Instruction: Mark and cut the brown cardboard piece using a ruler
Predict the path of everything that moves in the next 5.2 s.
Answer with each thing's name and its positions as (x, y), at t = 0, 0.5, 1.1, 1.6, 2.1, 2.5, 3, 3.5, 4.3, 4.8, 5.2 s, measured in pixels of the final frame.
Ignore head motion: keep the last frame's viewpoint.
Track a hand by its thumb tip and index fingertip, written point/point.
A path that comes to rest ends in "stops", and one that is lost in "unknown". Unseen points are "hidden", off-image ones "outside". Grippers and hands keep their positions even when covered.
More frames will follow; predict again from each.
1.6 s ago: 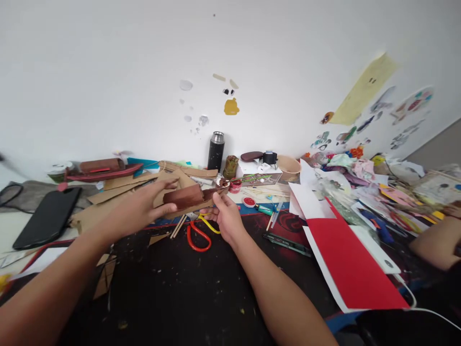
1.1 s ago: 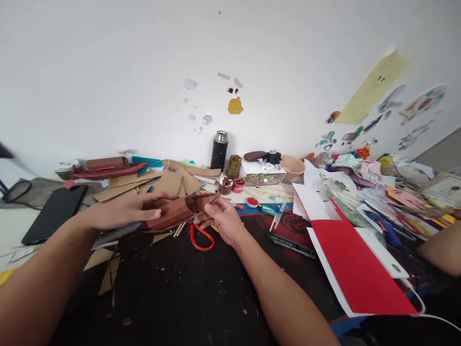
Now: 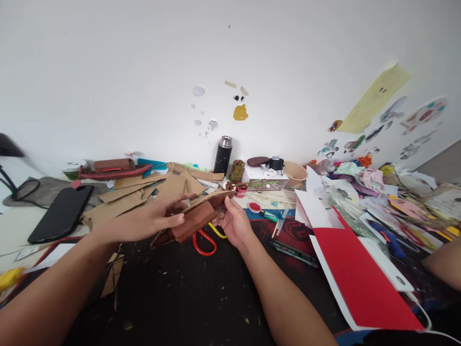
brown cardboard model boat: (193, 216) (192, 225) (177, 194) (182, 196) (182, 195) (194, 188) (201, 191) (202, 191) (192, 192) (193, 196) (193, 196)
left hand: (187, 224)/(195, 197) (195, 228)/(208, 214) (174, 181)/(188, 188) (183, 189)/(187, 187) (183, 187)/(189, 186) (178, 190)/(182, 181) (178, 184)/(183, 185) (180, 188)/(184, 186) (177, 183)/(176, 183) (181, 186)/(179, 184) (182, 186)/(179, 185)
right hand: (223, 196)/(218, 199) (219, 198)/(214, 200) (215, 198)/(207, 200) (202, 208)/(201, 202) (194, 217)/(195, 205) (217, 200)/(215, 199) (227, 193)/(225, 198) (227, 193)/(226, 198) (226, 195)/(227, 186) (204, 213)/(210, 190) (209, 211)/(211, 191)

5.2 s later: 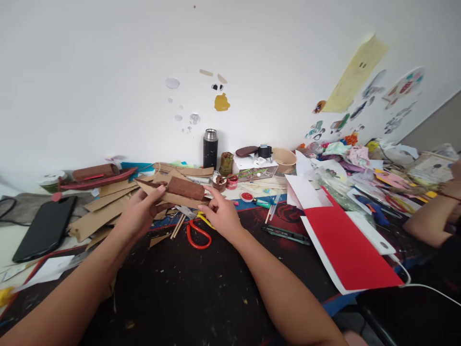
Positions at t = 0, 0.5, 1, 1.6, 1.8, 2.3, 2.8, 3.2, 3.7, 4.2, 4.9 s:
brown cardboard model boat: (181, 193) (181, 191) (184, 198) (185, 202) stops
right hand: (200, 206)/(200, 186) (200, 205)/(199, 187) (206, 196)/(205, 187) (198, 202)/(200, 193) (194, 207)/(199, 195) (192, 213)/(192, 193) (192, 212)/(188, 194) (193, 209)/(190, 193) (194, 208)/(191, 194) (193, 210)/(189, 193) (189, 214)/(188, 193)

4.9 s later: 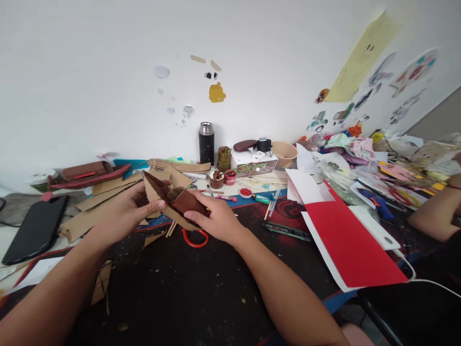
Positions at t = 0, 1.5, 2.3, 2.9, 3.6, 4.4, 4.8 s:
brown cardboard model boat: (178, 201) (179, 195) (179, 198) (180, 196) (166, 173) (193, 188) (188, 195)
left hand: (171, 198)/(172, 187) (164, 191)/(167, 181) (171, 197)/(168, 186) (169, 196)/(168, 184) (149, 179)/(150, 169) (157, 207)/(164, 180) (108, 193)/(165, 183)
right hand: (183, 213)/(182, 190) (192, 200)/(196, 180) (186, 209)/(186, 191) (187, 206)/(191, 183) (216, 179)/(211, 178) (224, 178)/(207, 187) (218, 182)/(205, 191)

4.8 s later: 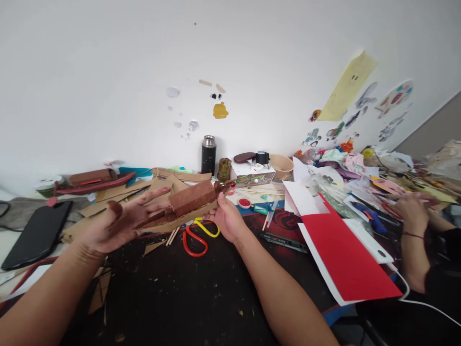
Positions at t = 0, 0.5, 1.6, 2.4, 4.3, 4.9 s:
brown cardboard model boat: (191, 204) (172, 228) (170, 232) (184, 210) (186, 207) (184, 202)
left hand: (121, 200)/(169, 191) (166, 209)/(181, 208) (173, 204)/(184, 207) (179, 209)/(182, 190) (152, 195)/(162, 176) (166, 200)/(170, 196)
right hand: (220, 192)/(206, 200) (196, 215)/(195, 213) (192, 216)/(190, 214) (209, 197)/(203, 206) (214, 193)/(205, 201) (211, 196)/(204, 200)

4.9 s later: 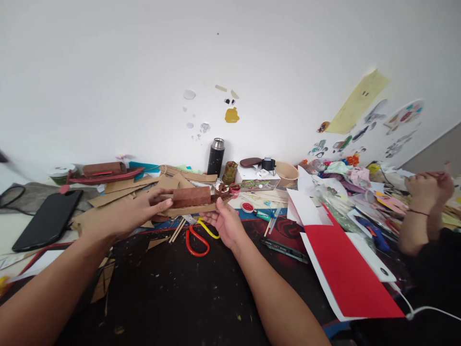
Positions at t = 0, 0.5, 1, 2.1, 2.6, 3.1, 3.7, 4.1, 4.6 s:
brown cardboard model boat: (191, 201) (187, 202) (187, 204) (191, 206) (191, 204) (188, 205) (187, 209) stops
right hand: (218, 197)/(209, 201) (215, 199)/(208, 203) (216, 199)/(208, 202) (213, 201)/(204, 206) (218, 195)/(208, 201) (216, 200)/(205, 204) (211, 202)/(204, 208) stops

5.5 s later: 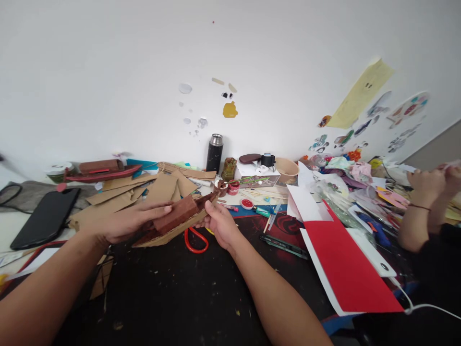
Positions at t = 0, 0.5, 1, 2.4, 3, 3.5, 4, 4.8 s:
brown cardboard model boat: (178, 219) (180, 210) (186, 196) (191, 205) (189, 206) (177, 202) (182, 215) (187, 195)
left hand: (175, 205)/(183, 210) (177, 204)/(178, 199) (186, 208)/(182, 182) (187, 221)/(190, 186) (185, 224)/(189, 191) (170, 201)/(180, 186) (160, 193)/(190, 203) (158, 181)/(170, 184)
right hand: (205, 200)/(197, 207) (218, 192)/(200, 200) (213, 196)/(201, 200) (199, 209)/(194, 208) (197, 211)/(192, 209) (210, 195)/(197, 198) (217, 192)/(207, 199) (214, 192)/(211, 201)

